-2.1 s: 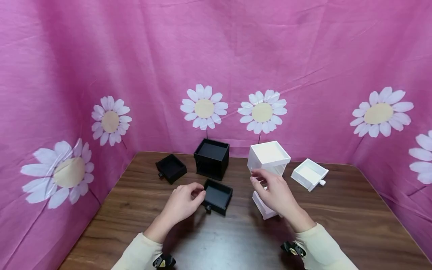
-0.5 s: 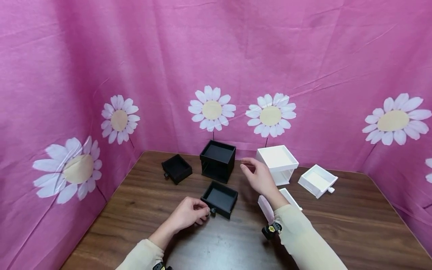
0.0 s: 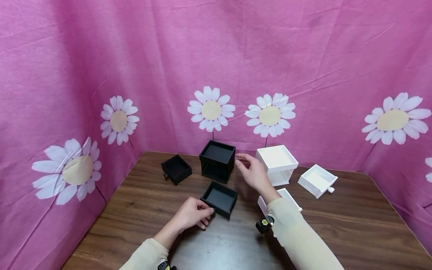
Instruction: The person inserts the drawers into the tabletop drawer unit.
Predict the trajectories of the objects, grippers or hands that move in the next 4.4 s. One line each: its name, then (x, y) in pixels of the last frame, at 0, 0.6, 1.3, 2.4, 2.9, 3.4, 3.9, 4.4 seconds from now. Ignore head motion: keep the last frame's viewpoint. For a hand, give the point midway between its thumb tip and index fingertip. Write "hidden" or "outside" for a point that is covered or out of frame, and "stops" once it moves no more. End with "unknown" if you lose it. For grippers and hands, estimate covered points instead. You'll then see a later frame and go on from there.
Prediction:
black drawer with knob: (219, 200) (220, 199) (220, 199) (214, 197) (209, 195) (207, 190) (205, 188) (205, 186)
left hand: (217, 215) (221, 217) (220, 216) (214, 212) (209, 209) (207, 205) (206, 201) (206, 198)
right hand: (240, 159) (238, 154) (236, 151) (234, 153) stops

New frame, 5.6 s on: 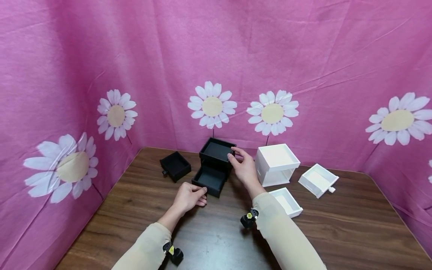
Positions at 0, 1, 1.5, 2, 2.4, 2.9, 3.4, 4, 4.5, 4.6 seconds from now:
black drawer with knob: (210, 180) (213, 176) (213, 175) (214, 173) (214, 172) stops
left hand: (211, 193) (214, 190) (214, 187) (215, 185) (215, 183) (217, 179) (218, 178) (215, 180) (202, 184) (200, 185)

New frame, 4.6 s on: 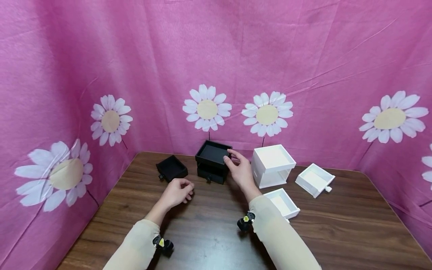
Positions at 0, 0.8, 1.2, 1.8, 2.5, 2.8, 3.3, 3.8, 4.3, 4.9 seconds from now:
black drawer with knob: (171, 169) (171, 169) (171, 169) (171, 169) (172, 170) (172, 170) (171, 170) (169, 172) (166, 174) (166, 177)
left hand: (197, 189) (179, 188) (172, 187) (160, 181) (163, 177) (164, 177) (165, 179) (164, 180) (161, 183) (163, 187)

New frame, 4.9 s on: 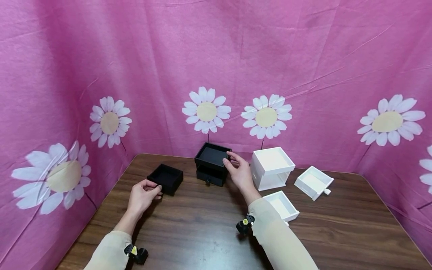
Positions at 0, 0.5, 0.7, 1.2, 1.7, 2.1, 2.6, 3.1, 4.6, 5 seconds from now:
black drawer with knob: (165, 179) (170, 181) (173, 181) (179, 183) (185, 184) (190, 182) (195, 181) (200, 180) (204, 180) (205, 179)
left hand: (161, 189) (166, 192) (169, 193) (175, 195) (182, 196) (187, 194) (192, 193) (198, 193) (203, 191) (205, 191)

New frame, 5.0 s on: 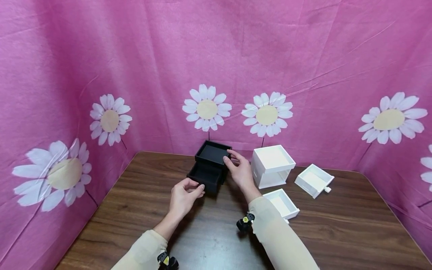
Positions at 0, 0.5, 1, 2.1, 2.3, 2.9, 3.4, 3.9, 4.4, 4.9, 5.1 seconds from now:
black drawer with knob: (205, 177) (206, 176) (207, 175) (209, 170) stops
left hand: (206, 189) (206, 191) (206, 189) (209, 179) (210, 178) (211, 175) (213, 173) (212, 173) (210, 176) (210, 180) (212, 182)

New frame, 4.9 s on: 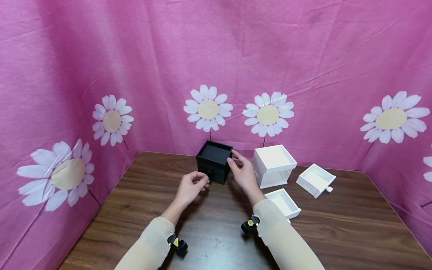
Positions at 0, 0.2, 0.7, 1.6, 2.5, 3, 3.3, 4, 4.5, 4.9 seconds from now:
left hand: (211, 180) (213, 182) (218, 184) (235, 186) (247, 183) (252, 179) (254, 176) (262, 163) (265, 159) (268, 158)
right hand: (234, 155) (236, 157) (238, 161) (254, 168) (273, 178) (281, 186) (286, 190) (301, 200) (303, 210) (302, 218)

